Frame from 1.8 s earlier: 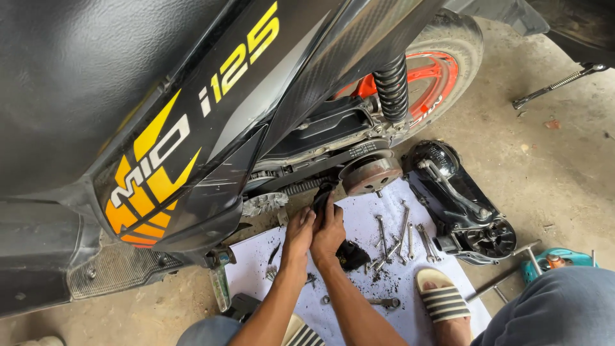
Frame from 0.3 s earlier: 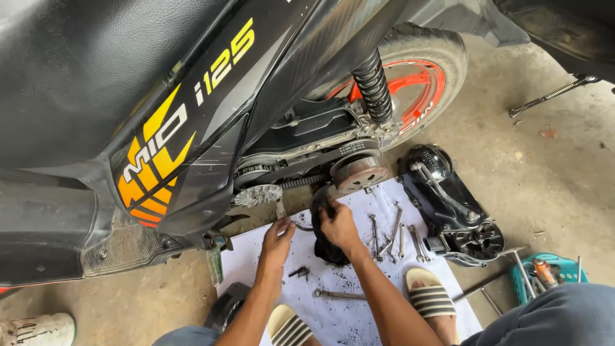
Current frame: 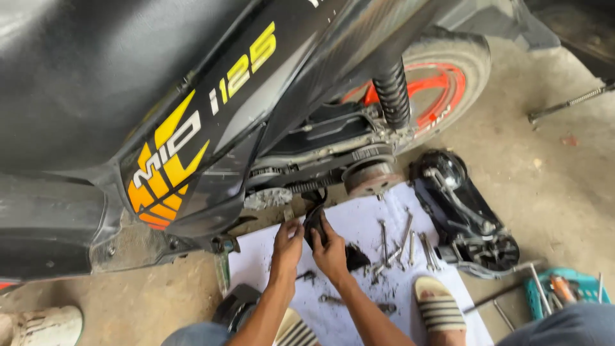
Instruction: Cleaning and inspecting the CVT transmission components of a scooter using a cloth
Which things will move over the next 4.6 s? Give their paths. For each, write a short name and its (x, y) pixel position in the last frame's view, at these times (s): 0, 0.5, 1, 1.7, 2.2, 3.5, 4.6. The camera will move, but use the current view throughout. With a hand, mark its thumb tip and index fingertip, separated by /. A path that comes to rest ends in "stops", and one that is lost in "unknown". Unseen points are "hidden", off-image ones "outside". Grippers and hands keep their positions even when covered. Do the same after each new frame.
black cloth: (316, 227) (305, 212) (315, 228) (331, 243) (345, 247) (340, 232) (331, 230)
round metal variator pulley: (306, 220) (292, 212) (298, 218) (312, 225) (331, 242) (334, 234) (320, 210)
left hand: (299, 230)/(300, 223) (291, 235)/(289, 226) (294, 233)/(290, 224) (292, 212)/(295, 209) (317, 206)/(332, 222) (314, 215)/(315, 213) (316, 212)/(307, 193)
right hand: (317, 234)/(322, 213) (296, 217)/(306, 203) (313, 212)/(316, 196) (331, 244)/(324, 230) (358, 248)/(347, 250) (349, 241)/(339, 231) (341, 225)/(332, 199)

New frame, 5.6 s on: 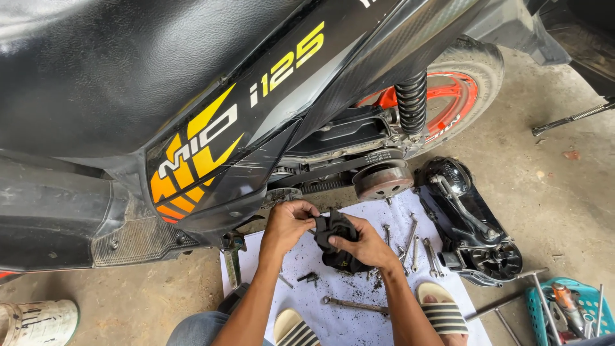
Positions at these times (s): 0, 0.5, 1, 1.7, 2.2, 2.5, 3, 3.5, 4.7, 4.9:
black cloth: (338, 239) (338, 229) (332, 228) (329, 210) (334, 205) (347, 207) (333, 206) (352, 209) (346, 226) (348, 229)
left hand: (314, 225)/(317, 215) (307, 218)/(312, 210) (331, 219)/(319, 210) (337, 212)/(313, 198) (342, 216)/(318, 198) (349, 221)/(334, 196) (341, 214)/(317, 199) (358, 229)/(337, 196) (324, 210)/(322, 206) (320, 211)/(317, 213)
right hand: (330, 242)/(330, 236) (327, 215)/(335, 214) (340, 211)/(329, 223) (325, 226)/(326, 225) (327, 215)/(326, 211) (339, 218)/(337, 216) (343, 209)/(329, 211) (331, 227)/(328, 222) (353, 232)/(352, 230) (354, 219)/(352, 229)

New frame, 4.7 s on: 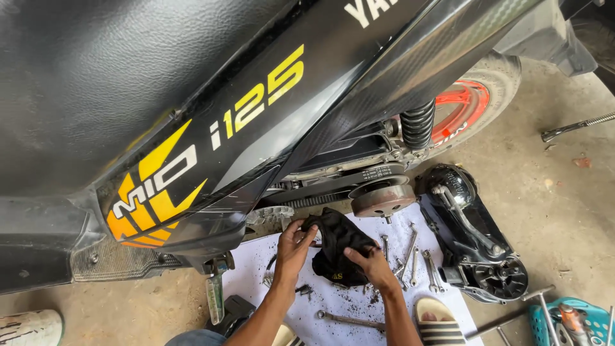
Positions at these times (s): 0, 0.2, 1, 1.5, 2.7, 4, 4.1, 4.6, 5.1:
black cloth: (339, 247) (342, 251) (344, 251) (333, 281) (349, 259) (344, 258) (340, 255) (325, 246) (329, 234)
round metal variator pulley: (318, 237) (316, 239) hidden hidden (331, 258) (321, 256) (319, 252) hidden hidden
left hand: (316, 230)/(314, 224) (312, 231)/(308, 233) (322, 249)/(321, 229) (326, 253)/(323, 246) (309, 248)/(309, 238) (327, 240)/(326, 235) (322, 235)/(321, 235) (304, 224)/(302, 218) (320, 222)/(311, 209)
right hand: (347, 253)/(346, 250) (349, 239)/(346, 250) (358, 259)/(352, 232) (348, 294)/(342, 274) (345, 263)/(347, 251) (342, 261)/(341, 243) (336, 256)/(335, 240) (317, 238)/(322, 223) (330, 227)/(324, 229)

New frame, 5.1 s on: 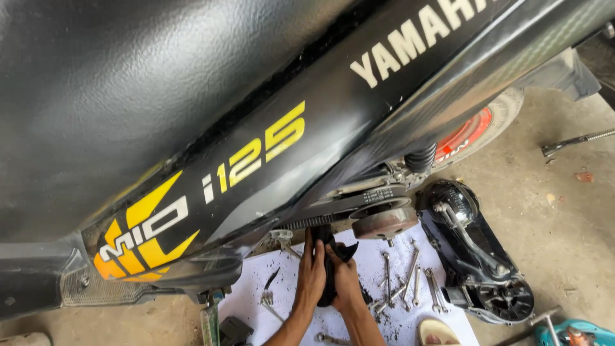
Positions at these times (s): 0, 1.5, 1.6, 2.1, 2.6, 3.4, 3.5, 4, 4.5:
black cloth: (329, 256) (323, 251) (319, 247) (316, 248) (321, 252) (312, 266) (312, 264) (317, 261) (322, 250)
left hand: (319, 244)/(310, 227) (315, 246)/(303, 233) (312, 245)/(302, 233) (299, 252)/(305, 239) (302, 255)/(316, 250) (305, 255)/(300, 245) (307, 257)/(300, 245) (304, 250)/(298, 237) (310, 261)/(310, 241)
right hand: (330, 248)/(323, 250) (324, 246)/(314, 251) (322, 245)/(317, 249) (313, 246)/(312, 248) (317, 251)/(316, 252) (309, 249)/(295, 259) (310, 246)/(304, 255) (316, 250)/(310, 254) (319, 256)/(316, 258)

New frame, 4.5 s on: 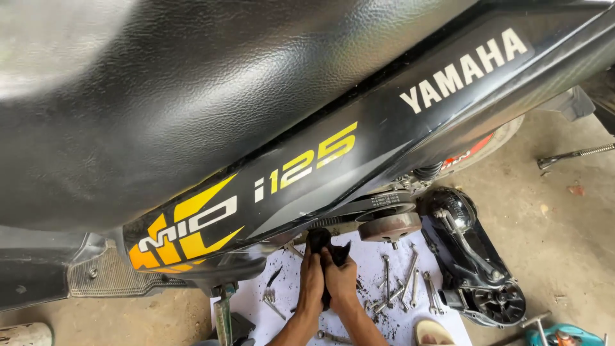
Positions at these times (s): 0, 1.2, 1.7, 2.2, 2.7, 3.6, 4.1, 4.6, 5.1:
black cloth: (326, 248) (319, 255) (319, 261) (318, 255) (321, 256) (323, 262) (329, 272) (321, 270) (321, 263)
left hand: (314, 258)/(314, 239) (309, 258)/(301, 247) (307, 257)/(303, 243) (307, 253)/(299, 244) (311, 265)/(308, 249) (312, 252)/(299, 235) (319, 251)/(308, 238) (311, 250)/(298, 239) (311, 245)/(306, 229)

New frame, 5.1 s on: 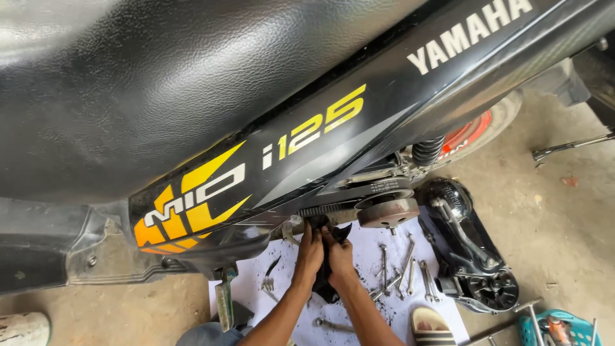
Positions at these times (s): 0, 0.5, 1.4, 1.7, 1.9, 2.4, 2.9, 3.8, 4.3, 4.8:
black cloth: (326, 250) (323, 243) (331, 256) (331, 231) (332, 227) (330, 233) (331, 240) (343, 249) (351, 258) (360, 265)
left hand: (317, 232)/(310, 218) (313, 237)/(310, 225) (309, 219)/(316, 224) (322, 235)/(330, 237) (321, 224)/(314, 222) (324, 239)/(325, 230) (327, 246)/(332, 241) (339, 230)/(306, 222) (330, 226)/(330, 226) (354, 243)/(360, 243)
right hand: (321, 236)/(316, 245) (316, 241)/(313, 248) (290, 237)/(290, 239) (313, 250)/(313, 252) (319, 236)/(319, 237) (330, 233)/(332, 238) (336, 237)/(338, 241) (356, 236)/(352, 242) (370, 251)/(369, 251) (379, 258)/(374, 250)

